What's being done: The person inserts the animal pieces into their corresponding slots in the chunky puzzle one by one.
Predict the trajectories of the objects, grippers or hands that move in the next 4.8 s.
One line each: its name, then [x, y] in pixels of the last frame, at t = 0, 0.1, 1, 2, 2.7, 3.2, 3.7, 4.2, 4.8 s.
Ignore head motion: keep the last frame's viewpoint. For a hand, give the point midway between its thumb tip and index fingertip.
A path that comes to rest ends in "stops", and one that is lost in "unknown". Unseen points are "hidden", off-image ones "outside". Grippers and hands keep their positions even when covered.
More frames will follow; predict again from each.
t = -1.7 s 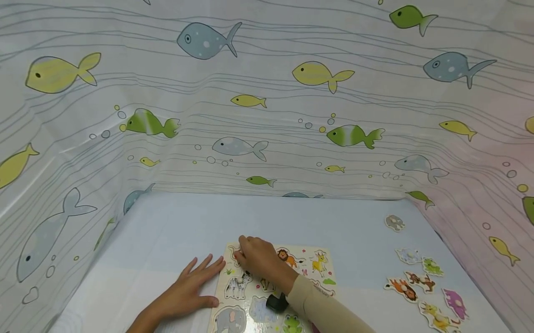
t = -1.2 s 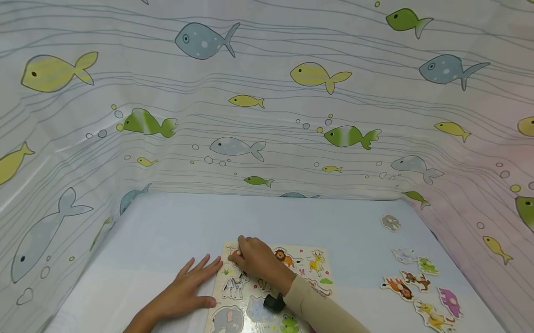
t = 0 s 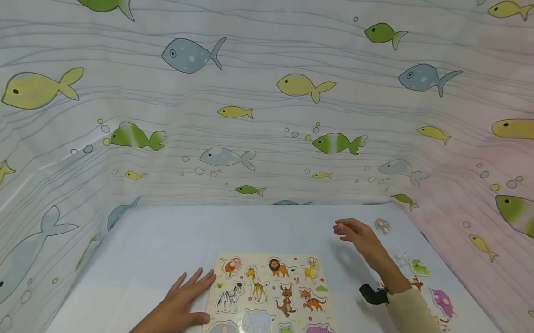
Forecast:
gray elephant puzzle piece: [382, 226] [382, 226] [382, 226] [382, 226] [381, 223] [380, 223] [375, 220] [356, 220] [337, 232]
right hand: [332, 225] [343, 221] [380, 213] [380, 219] [377, 223] [376, 223] [372, 217] [353, 217] [333, 230]

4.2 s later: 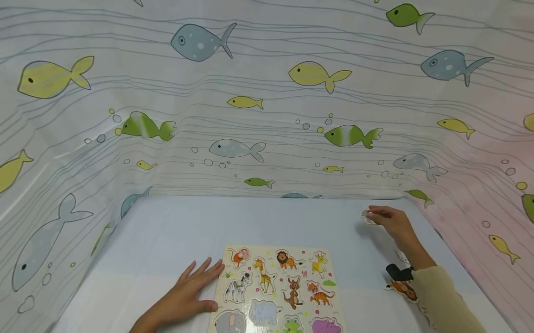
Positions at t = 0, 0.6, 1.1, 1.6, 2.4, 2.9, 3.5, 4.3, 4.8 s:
gray elephant puzzle piece: [369, 217] [348, 229] [330, 241] [305, 256] [280, 270] [269, 278] [255, 290] [239, 307] [233, 314]
right hand: [365, 213] [344, 225] [325, 238] [298, 253] [273, 267] [263, 274] [248, 288] [232, 305] [228, 311]

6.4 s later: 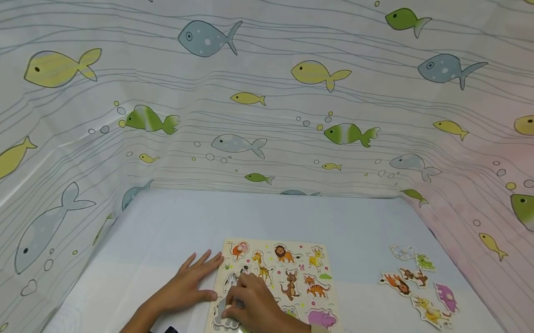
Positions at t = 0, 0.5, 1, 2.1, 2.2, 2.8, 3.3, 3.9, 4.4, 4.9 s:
right hand: [219, 314] [218, 317] [218, 319] [216, 320] [215, 319] [222, 293] [257, 264] [324, 241] [361, 233] [396, 231]

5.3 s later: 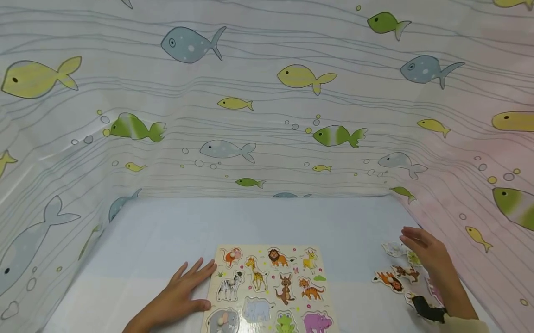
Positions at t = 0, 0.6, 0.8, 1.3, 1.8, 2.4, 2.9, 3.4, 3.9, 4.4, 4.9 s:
pale blue rhino puzzle piece: [394, 251] [394, 251] [394, 251] [394, 251] [394, 251] [391, 248] [391, 249] [391, 249] [390, 246] [386, 242] [377, 239]
right hand: [398, 234] [398, 239] [396, 239] [394, 240] [391, 244] [391, 247] [390, 246] [390, 247] [388, 244] [386, 240] [375, 237]

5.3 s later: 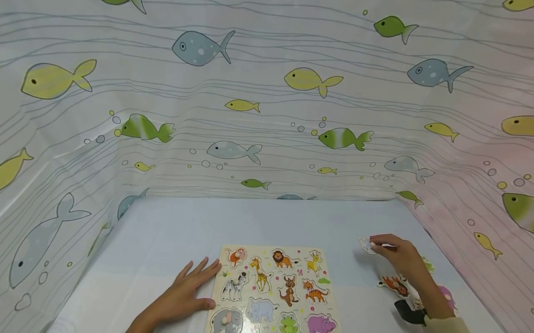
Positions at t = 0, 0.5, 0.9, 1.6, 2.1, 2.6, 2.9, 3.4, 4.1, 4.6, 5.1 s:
pale blue rhino puzzle piece: [369, 245] [348, 254] [333, 258] [307, 271] [285, 279] [270, 290] [265, 293] [260, 302] [259, 306] stops
right hand: [367, 244] [346, 253] [331, 259] [304, 271] [285, 282] [268, 294] [263, 296] [256, 303] [255, 309] [254, 314] [254, 315]

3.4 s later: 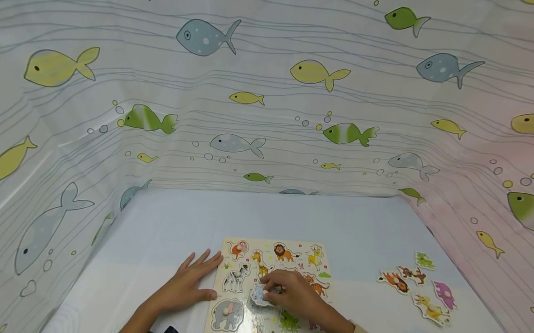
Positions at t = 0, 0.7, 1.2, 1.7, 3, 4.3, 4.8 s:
right hand: [257, 296] [256, 302] [255, 306] [255, 307] [274, 271] [381, 221] [413, 232]

